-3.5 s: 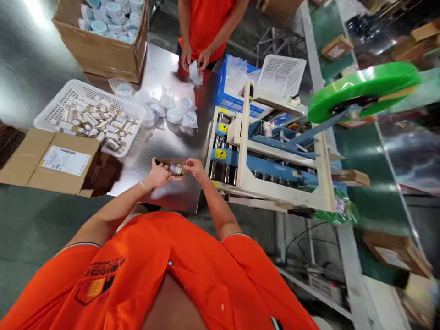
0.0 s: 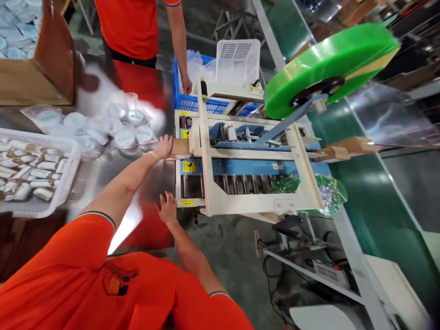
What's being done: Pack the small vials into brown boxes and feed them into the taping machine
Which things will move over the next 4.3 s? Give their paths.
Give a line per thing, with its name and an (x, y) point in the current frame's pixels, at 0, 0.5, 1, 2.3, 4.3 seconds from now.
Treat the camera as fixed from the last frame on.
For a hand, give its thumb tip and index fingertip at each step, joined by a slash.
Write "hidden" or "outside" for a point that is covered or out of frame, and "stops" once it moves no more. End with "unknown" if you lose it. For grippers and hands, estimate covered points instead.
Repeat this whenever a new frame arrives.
small brown cardboard box: (180, 147) hidden hidden (330, 158) (330, 158)
small brown cardboard box: outside outside outside (133, 211) (105, 209)
left hand: (183, 155)/(177, 138) (124, 186)/(119, 168) outside (141, 190)/(144, 185) (103, 222)/(98, 198)
right hand: (156, 204)/(158, 196) (160, 201)/(162, 196) (27, 226)/(41, 215) (121, 220)/(122, 220) unknown

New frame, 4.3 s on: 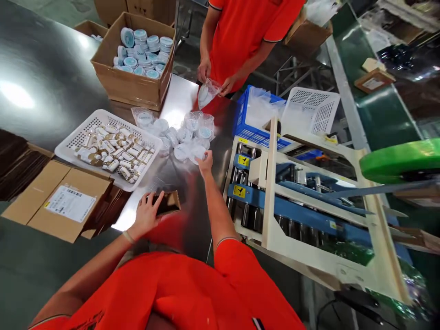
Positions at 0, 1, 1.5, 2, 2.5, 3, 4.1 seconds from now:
small brown cardboard box: (165, 203) (160, 204) (161, 204) (177, 208) (184, 212) (183, 209) hidden
small white vial with gold cap: hidden (131, 161) (147, 161) (181, 204) (184, 205) (182, 201) hidden
left hand: (159, 213)/(162, 191) (169, 212)/(172, 207) (168, 211)/(166, 210) (185, 215)/(177, 214) (181, 213)/(179, 207) unknown

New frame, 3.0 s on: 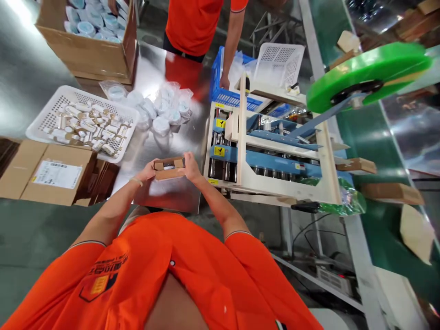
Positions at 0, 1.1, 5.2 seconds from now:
small brown cardboard box: (47, 172) hidden (154, 169)
right hand: (178, 169)/(176, 160) (187, 175)/(189, 172) (153, 122)/(157, 121)

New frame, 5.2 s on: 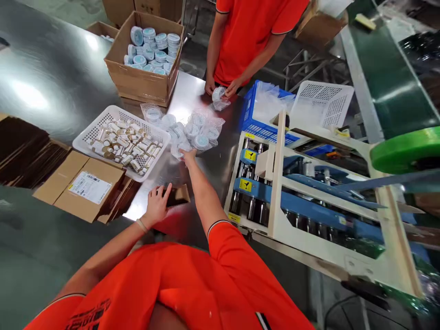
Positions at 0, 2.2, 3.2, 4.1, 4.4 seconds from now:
small brown cardboard box: (175, 195) (179, 189) (184, 190) (237, 166) hidden
left hand: (170, 207)/(171, 185) (186, 206)/(181, 206) (184, 194)/(183, 184) (238, 173)/(237, 155) (243, 184)/(247, 165)
right hand: (182, 147)/(186, 146) (197, 191)/(196, 189) (196, 197)/(196, 187) (207, 201)/(211, 199) (209, 201)/(212, 199)

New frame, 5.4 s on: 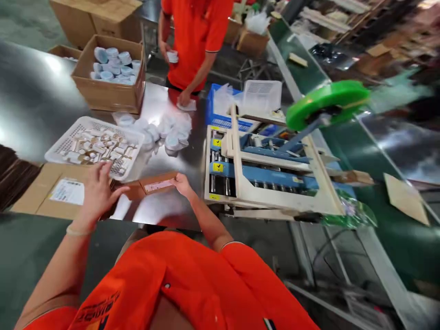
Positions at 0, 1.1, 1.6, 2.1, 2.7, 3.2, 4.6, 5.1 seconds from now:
small brown cardboard box: (150, 186) (172, 188) (179, 185) (180, 190) (185, 183) (187, 185) (146, 183) (150, 183)
left hand: (125, 181)/(111, 165) (169, 182)/(168, 187) (173, 179)/(172, 183) (188, 178)/(186, 182) (180, 187)/(181, 186) (179, 196)/(173, 194) (148, 191)/(137, 177) (148, 194)/(145, 176)
right hand: (163, 178)/(168, 179) (184, 199)/(177, 192) (188, 200)/(180, 194) (174, 205)/(173, 205) (173, 198)/(182, 199) (193, 201)/(190, 203) (154, 189)/(155, 191) (164, 136)/(165, 140)

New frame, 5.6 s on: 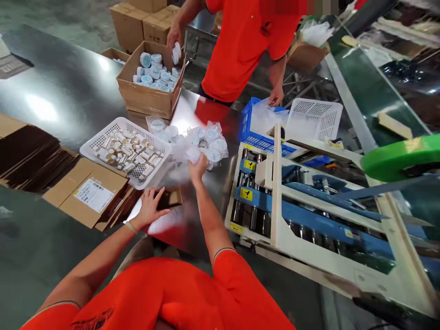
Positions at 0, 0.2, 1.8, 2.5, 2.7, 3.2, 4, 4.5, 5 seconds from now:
small brown cardboard box: (168, 198) (172, 200) (181, 202) (187, 195) (197, 204) (198, 208) (188, 208) (199, 196) (256, 174)
round white item in plastic bag: (192, 155) (181, 186) hidden hidden hidden hidden hidden hidden hidden
small white vial with gold cap: hidden hidden (130, 160) (185, 200) (189, 204) (196, 212) (189, 206) hidden hidden
left hand: (168, 209)/(165, 188) (178, 207)/(170, 186) (186, 211)/(184, 208) (188, 212)/(183, 208) (193, 217)/(190, 216) (196, 221)/(192, 213) (184, 204)/(183, 196) (196, 207)/(188, 184) (253, 190)/(251, 167)
right hand: (189, 161)/(193, 154) (183, 198)/(177, 188) (135, 164)/(128, 165) (190, 205)/(189, 207) (191, 211)/(191, 213) (197, 212)/(198, 212) (197, 210)/(198, 198) (211, 208)/(213, 203) (207, 211)/(210, 208)

